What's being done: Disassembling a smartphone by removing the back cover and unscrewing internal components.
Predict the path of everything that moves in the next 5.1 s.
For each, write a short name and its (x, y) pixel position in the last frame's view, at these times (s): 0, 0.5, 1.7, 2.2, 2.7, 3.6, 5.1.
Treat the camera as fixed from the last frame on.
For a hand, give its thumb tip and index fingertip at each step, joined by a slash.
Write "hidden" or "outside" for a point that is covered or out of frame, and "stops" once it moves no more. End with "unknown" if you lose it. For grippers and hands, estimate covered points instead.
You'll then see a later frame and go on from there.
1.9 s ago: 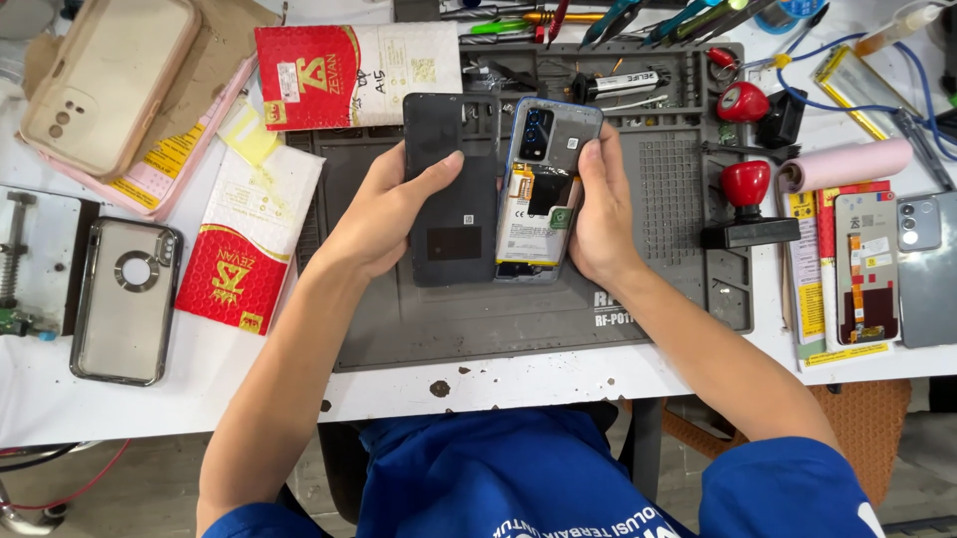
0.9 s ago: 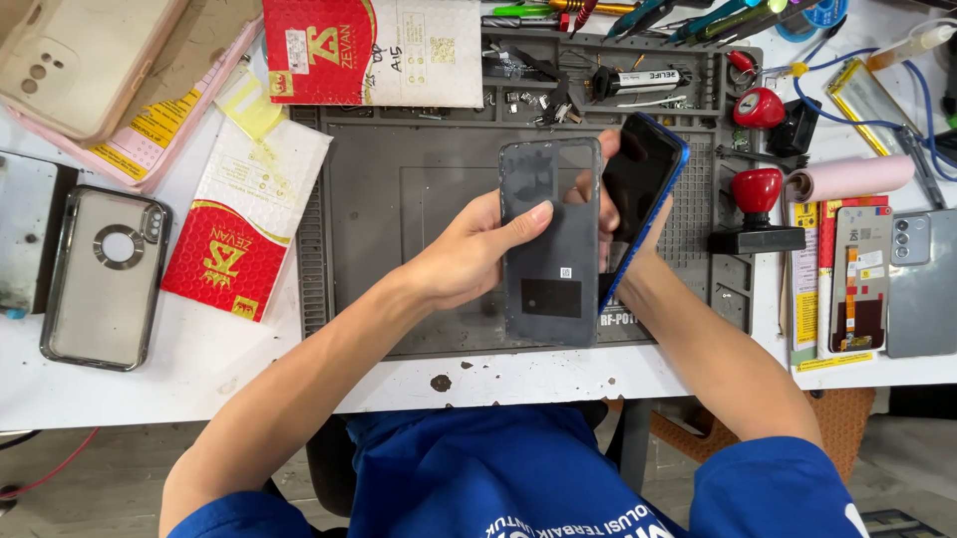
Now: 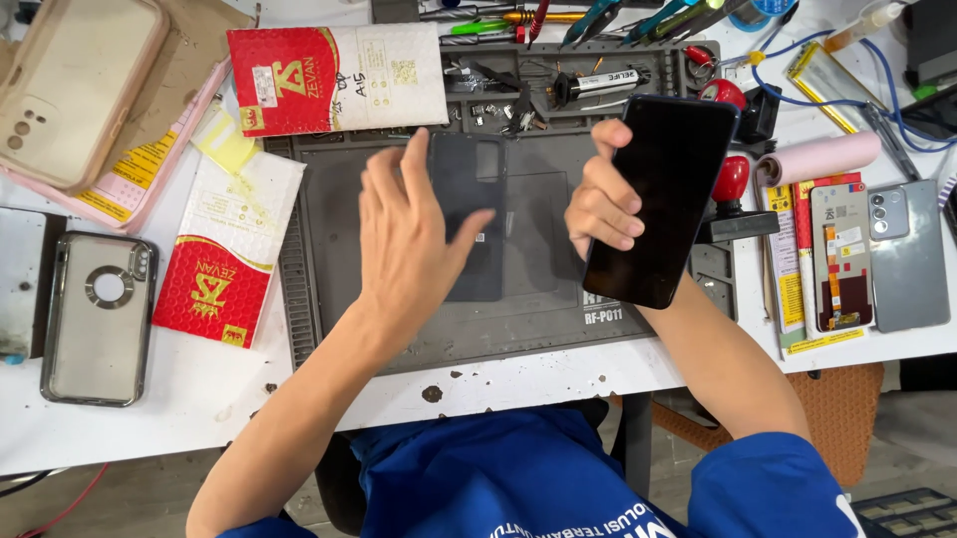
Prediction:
dark phone back cover: (470, 217) (481, 255) stops
blue smartphone with exposed battery: (661, 202) (591, 211) (467, 191) (454, 192) (442, 183) (462, 199) (468, 193)
silver screwdriver with red cap: hidden hidden hidden hidden (572, 158) (549, 145) (570, 146)
left hand: (484, 216)/(430, 135) (505, 214)/(527, 190) (432, 184)/(497, 160) (394, 171)/(493, 160) (373, 145)/(480, 142) (410, 153)/(486, 162) (423, 145)/(503, 172)
right hand: (644, 142)/(634, 134) (587, 159)/(556, 144) unknown

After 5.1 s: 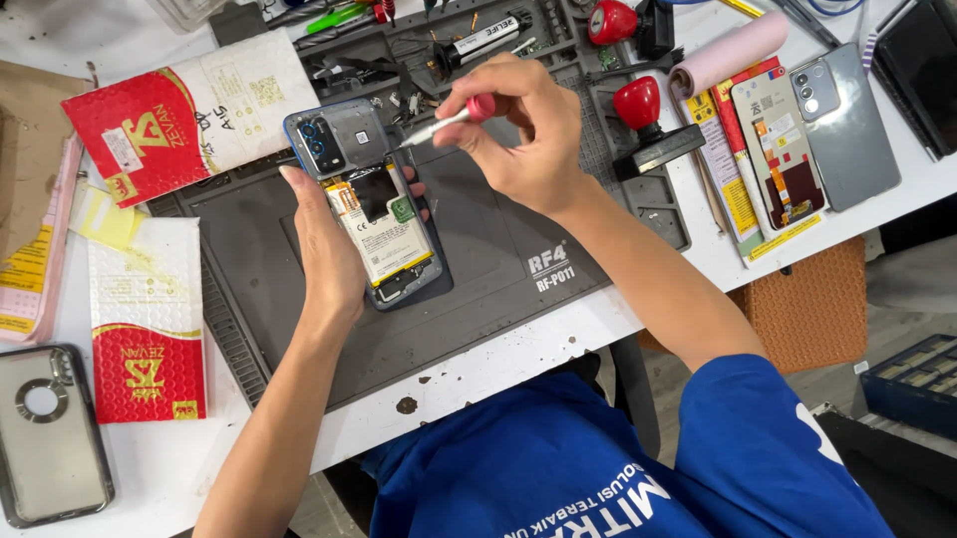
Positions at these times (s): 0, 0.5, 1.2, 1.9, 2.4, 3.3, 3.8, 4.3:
blue smartphone with exposed battery: (363, 202) (373, 208) (379, 217) (340, 228) (370, 231) (369, 239) (380, 236) (377, 237)
silver screwdriver with red cap: (441, 126) (444, 145) (459, 151) (425, 177) (462, 173) (470, 165) (470, 161) (518, 115)
left hand: (289, 170)/(399, 167) (299, 174)/(399, 169) (315, 196)/(395, 177) (268, 196)/(363, 188) (299, 214)/(373, 175) (285, 219)/(355, 183) (309, 206)/(378, 186) (300, 204)/(386, 172)
right hand: (433, 135)/(462, 100) (449, 130)/(469, 132) (449, 158)/(465, 139) (436, 178)/(470, 176) (477, 175)/(470, 160) (468, 191)/(470, 151) (463, 167)/(483, 154) (545, 109)/(553, 110)

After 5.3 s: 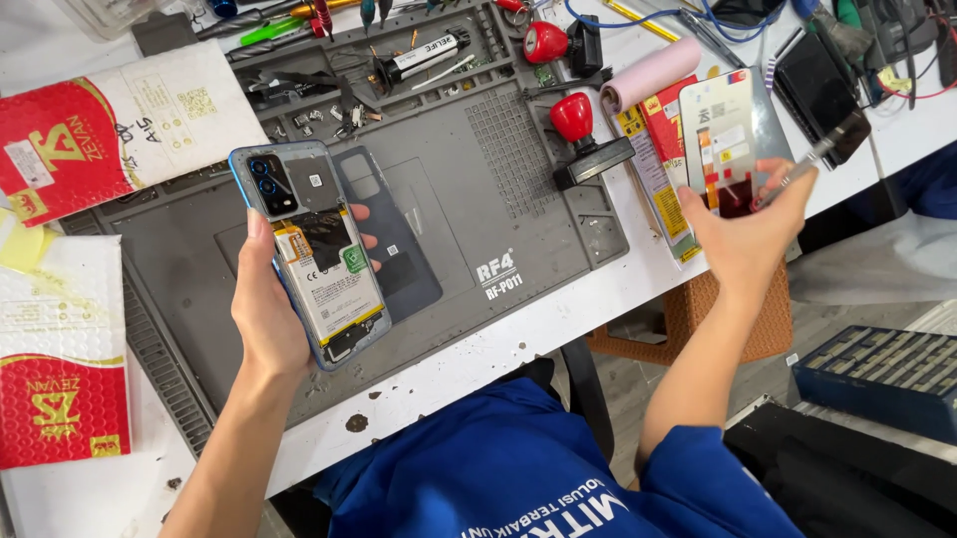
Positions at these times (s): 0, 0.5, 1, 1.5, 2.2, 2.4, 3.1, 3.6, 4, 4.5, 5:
silver screwdriver with red cap: (804, 164) (526, 262) (467, 261) (466, 256) (463, 253) (462, 253) (463, 258) (464, 260) (464, 259) (467, 257) (491, 253)
replacement display panel with orange flex cable: (721, 146) (418, 213) (381, 207) stops
left hand: (260, 218)/(336, 199) (272, 221)/(296, 191) (317, 234)/(294, 191) (314, 239)/(297, 204) (318, 239)/(305, 193) (317, 239)/(305, 198) (317, 240)/(305, 198) (315, 243)/(302, 209) (317, 242)/(301, 206) (317, 240)/(302, 203) (311, 235)/(301, 202)
right hand: (677, 191)/(759, 178) (385, 300)/(482, 275) (337, 291)/(433, 274) (340, 291)/(433, 277) (340, 292)/(432, 278) (340, 293)/(432, 278) (341, 292)/(433, 282) (341, 293)/(433, 282) (342, 293)/(432, 280) (342, 295)/(436, 279) (404, 248)/(451, 272)

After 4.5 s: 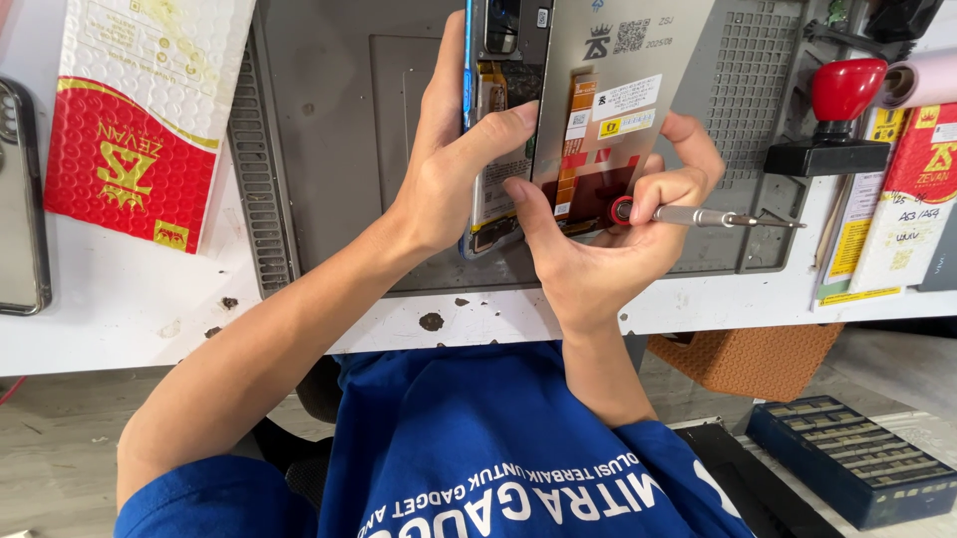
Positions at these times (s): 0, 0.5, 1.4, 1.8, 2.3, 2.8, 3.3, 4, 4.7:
silver screwdriver with red cap: (703, 217) (732, 224) (744, 220) (745, 219) (742, 217) (737, 218) (725, 215) (717, 219) (714, 222)
replacement display panel with orange flex cable: (613, 96) (612, 93) (598, 99) (598, 99) (598, 101) (600, 104) (602, 108) (600, 108) (595, 111)
left hand: (530, 105)/(530, 44) (529, 95)/(530, 41) (510, 94)/(522, 0) (511, 94)/(526, 5) (509, 98)/(526, 8) (511, 89)/(526, 20) (509, 88)/(517, 2) (512, 88)/(526, 16) (511, 88)/(528, 28)
right hand: (514, 187)/(633, 220) (616, 164)/(655, 220) (587, 165)/(659, 217) (582, 165)/(658, 219) (583, 168)/(655, 217) (581, 167)/(649, 220) (579, 165)/(646, 223) (574, 166)/(645, 227) (571, 167)/(640, 229)

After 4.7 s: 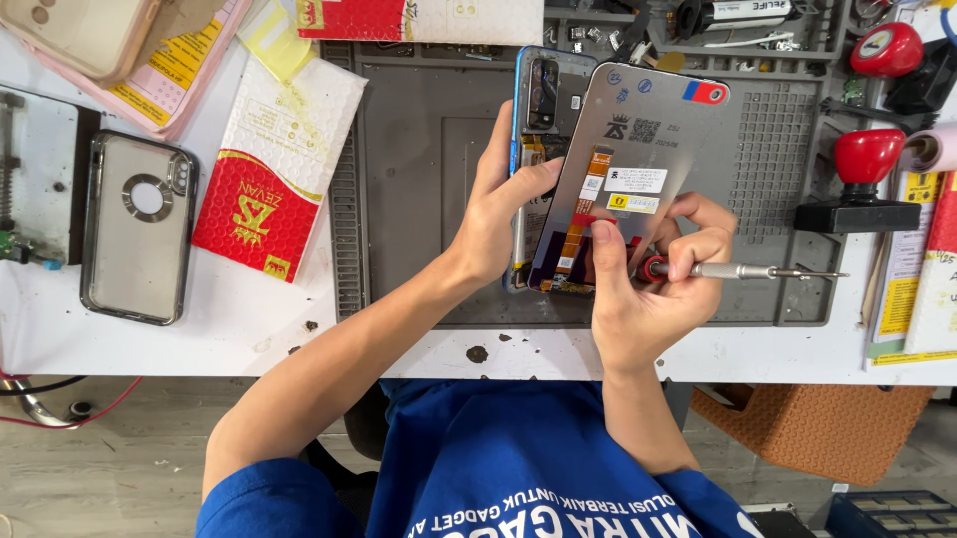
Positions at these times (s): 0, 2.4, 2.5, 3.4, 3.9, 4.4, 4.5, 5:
blue smartphone with exposed battery: (540, 161) (566, 161) (568, 165) (558, 167) (539, 159) (548, 165) stops
silver screwdriver with red cap: (736, 271) hidden hidden (620, 150) (641, 151) (645, 139) (639, 142) (638, 146)
replacement display panel with orange flex cable: (625, 176) outside stops
left hand: (556, 159)/(571, 113) (520, 138)/(580, 103) (521, 135)/(581, 98) (512, 114)/(585, 100) (481, 110)/(551, 72) (493, 115)/(565, 84) (497, 116)/(568, 87) (504, 120)/(563, 86)
right hand: (606, 222)/(669, 275) outside outside/(867, 495) (608, 119)/(609, 123) (625, 152)/(633, 155) (656, 139)/(647, 131) (646, 136)/(646, 130) (638, 140)/(640, 140)

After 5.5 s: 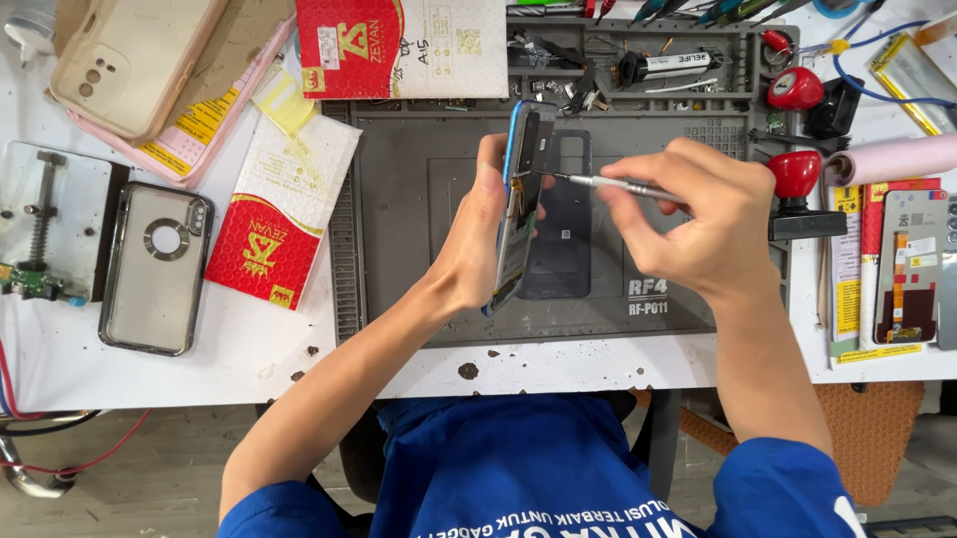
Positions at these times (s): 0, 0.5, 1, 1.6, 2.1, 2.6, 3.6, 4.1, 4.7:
left hand: (486, 170)/(533, 156) (477, 173)/(526, 153) (482, 165)/(537, 153) (475, 153)/(536, 150) (488, 155)/(537, 156) (492, 159)/(546, 173) (519, 159)/(545, 115) (527, 159)/(547, 109) (494, 146)/(544, 108)
right hand: (614, 185)/(614, 173) (598, 193)/(619, 182) (603, 200)/(625, 181) (592, 190)/(614, 184) (609, 188)/(621, 183) (594, 194)/(600, 193) (635, 208)/(619, 169) (608, 197)/(634, 189) (616, 191)/(610, 196)

